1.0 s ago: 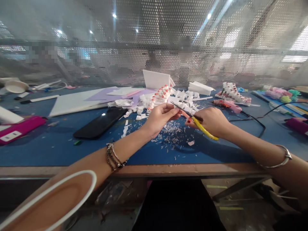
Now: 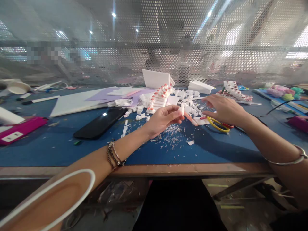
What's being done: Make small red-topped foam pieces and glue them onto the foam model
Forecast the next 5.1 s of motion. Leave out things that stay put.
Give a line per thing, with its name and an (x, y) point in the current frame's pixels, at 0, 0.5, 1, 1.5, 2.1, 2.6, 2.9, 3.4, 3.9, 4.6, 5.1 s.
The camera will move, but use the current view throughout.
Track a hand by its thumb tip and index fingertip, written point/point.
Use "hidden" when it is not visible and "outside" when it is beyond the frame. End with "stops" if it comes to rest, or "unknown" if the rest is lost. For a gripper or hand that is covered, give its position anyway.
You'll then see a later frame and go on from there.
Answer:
small round white foam piece: (181, 110) (186, 116) (186, 118) (183, 126) (185, 130) (187, 132) stops
orange-red marker pen: (191, 119) (191, 119) (191, 119) (191, 119) (191, 119) (186, 106) (202, 97) (203, 110) (201, 109) (202, 110) (204, 112)
left hand: (181, 112)/(182, 114) (187, 119)/(187, 118) (185, 115)/(187, 119) (179, 111)/(182, 115) (178, 136)/(186, 130) (185, 129)/(187, 132) (184, 129)/(187, 133) (184, 129)/(186, 133) (185, 130)/(186, 133) (184, 129)/(186, 133) (185, 129)/(184, 133)
right hand: (201, 112)/(202, 104) (188, 120)/(185, 117) (186, 122)/(179, 114) (184, 127)/(182, 127) (191, 111)/(182, 113) (187, 106)/(188, 109) (197, 107)/(197, 106) (186, 126)/(193, 126) (187, 124)/(194, 125) (187, 125)/(194, 125) (187, 128)/(195, 128)

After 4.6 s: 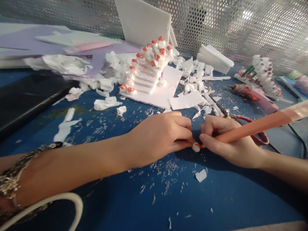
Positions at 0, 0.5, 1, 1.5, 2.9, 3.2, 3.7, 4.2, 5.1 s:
orange-red marker pen: (255, 127) (256, 131) (256, 134) (256, 139) (254, 141) (254, 137) (253, 133) (252, 141) (253, 142)
left hand: (192, 143)/(193, 147) (192, 143)/(188, 147) (192, 143)/(187, 147) (191, 143)/(186, 147) (191, 144)/(185, 146) (191, 143)/(185, 146) (190, 143)/(187, 147) stops
right hand: (199, 139)/(213, 143) (197, 143)/(213, 147) (200, 142)/(213, 148) (199, 144)/(212, 148) (197, 144)/(209, 147) (195, 143)/(208, 145) (198, 140)/(210, 143) (201, 145)/(215, 149) (201, 144)/(213, 148)

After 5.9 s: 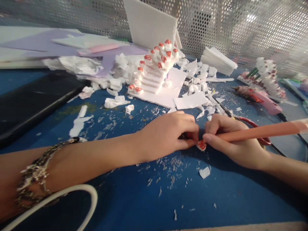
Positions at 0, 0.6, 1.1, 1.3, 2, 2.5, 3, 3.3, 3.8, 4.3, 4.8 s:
small round white foam piece: (202, 146) (201, 146) (202, 145) (201, 143) (202, 143) (201, 144) (200, 142) (199, 141) (201, 144) (199, 129) (185, 99)
orange-red marker pen: (257, 132) (259, 134) (259, 133) (259, 130) (261, 129) (262, 138) (262, 151) (267, 155) (225, 125) stops
pink hot glue gun: (261, 98) (261, 98) (261, 98) (261, 98) (261, 98) (261, 98) (261, 98) (261, 98) (261, 98) (266, 94) (288, 61)
left hand: (196, 140)/(191, 145) (195, 141)/(191, 146) (193, 141)/(191, 144) (194, 142)/(193, 145) (199, 144)/(198, 141) (198, 143)/(197, 143) (195, 142)/(195, 143) (196, 142)/(196, 143) (203, 155)/(206, 139) (205, 132)/(203, 129) (185, 96)/(187, 95)
right hand: (202, 139)/(215, 142) (206, 139)/(219, 143) (205, 141)/(222, 146) (207, 136)/(223, 143) (204, 134)/(219, 141) (205, 142)/(219, 147) (201, 149)/(214, 151) (201, 149)/(213, 151) (227, 108)/(218, 105) (268, 96)/(268, 106) (260, 91)/(268, 92)

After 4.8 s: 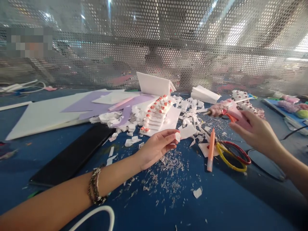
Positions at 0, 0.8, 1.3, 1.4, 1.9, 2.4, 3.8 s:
small round white foam piece: (178, 137) (181, 138) (180, 138) (180, 138) (155, 120) (153, 131) (152, 130)
pink hot glue gun: (231, 112) (213, 122) (213, 120) (214, 120) (219, 117) (218, 117) (215, 121)
left hand: (177, 135)/(180, 133) (178, 138)/(181, 136) (179, 138)/(179, 136) (179, 138)/(179, 136) (157, 124)/(157, 121) (153, 132)/(156, 131) (150, 130)/(150, 132)
right hand: (229, 123)/(237, 121) (218, 135)/(220, 122) (218, 137)/(221, 121) (218, 137)/(222, 121) (220, 133)/(228, 118) (220, 133)/(227, 119) (218, 136)/(224, 122)

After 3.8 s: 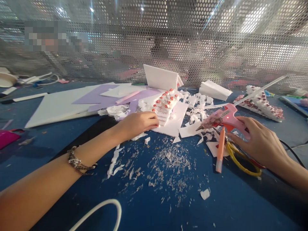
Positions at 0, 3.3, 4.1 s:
pink hot glue gun: (226, 119) (253, 119) (262, 127)
folded white paper strip: (191, 130) (191, 130) (192, 121)
left hand: (157, 125)/(156, 127) (179, 183)/(176, 179) (182, 177)/(180, 175)
right hand: (229, 135)/(237, 120) (240, 119)/(241, 112) (192, 124)/(197, 127)

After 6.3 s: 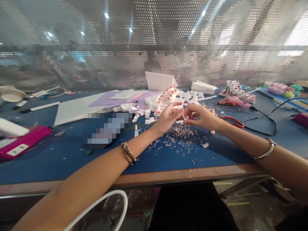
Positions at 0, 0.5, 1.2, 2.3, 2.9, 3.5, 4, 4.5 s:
folded white paper strip: (182, 112) (183, 111) (187, 110) (191, 107) (180, 111) (183, 113) (181, 118) (181, 112)
left hand: (184, 110)/(183, 104) (185, 112)/(183, 104) (178, 118)/(183, 104) (183, 116)/(183, 120) (180, 112)/(180, 115) (181, 112)/(181, 117) (181, 111)/(181, 121) (179, 108)/(179, 123)
right hand: (184, 124)/(187, 119) (183, 121)/(186, 119) (195, 101)/(196, 103) (207, 94)/(206, 91) (196, 101)/(198, 109) (187, 115)/(190, 118) (184, 127)/(177, 122) (181, 121)/(180, 123)

